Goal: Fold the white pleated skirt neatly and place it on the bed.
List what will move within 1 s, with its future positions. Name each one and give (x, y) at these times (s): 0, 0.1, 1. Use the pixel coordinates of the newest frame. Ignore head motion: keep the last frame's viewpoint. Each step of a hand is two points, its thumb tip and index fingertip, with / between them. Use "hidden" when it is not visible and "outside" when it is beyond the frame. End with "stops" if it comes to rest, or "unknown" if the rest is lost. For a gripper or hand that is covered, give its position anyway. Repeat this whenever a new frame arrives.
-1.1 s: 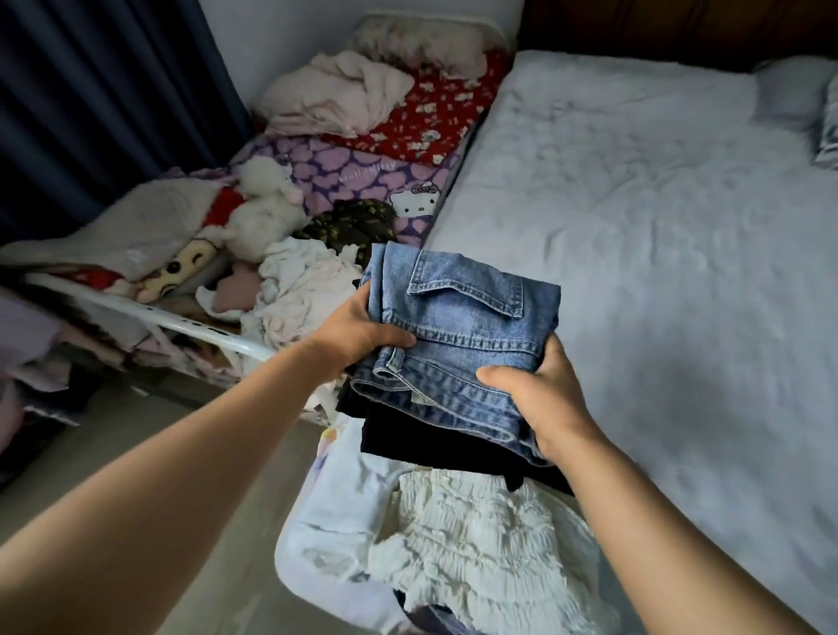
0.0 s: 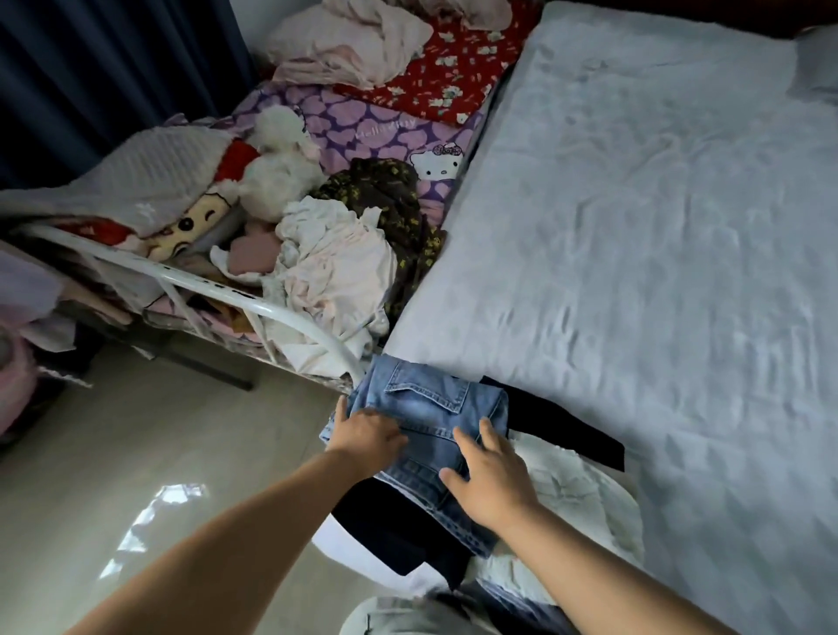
left hand: (408, 434)/(400, 431) (415, 440)/(403, 400) (423, 469)/(420, 407)

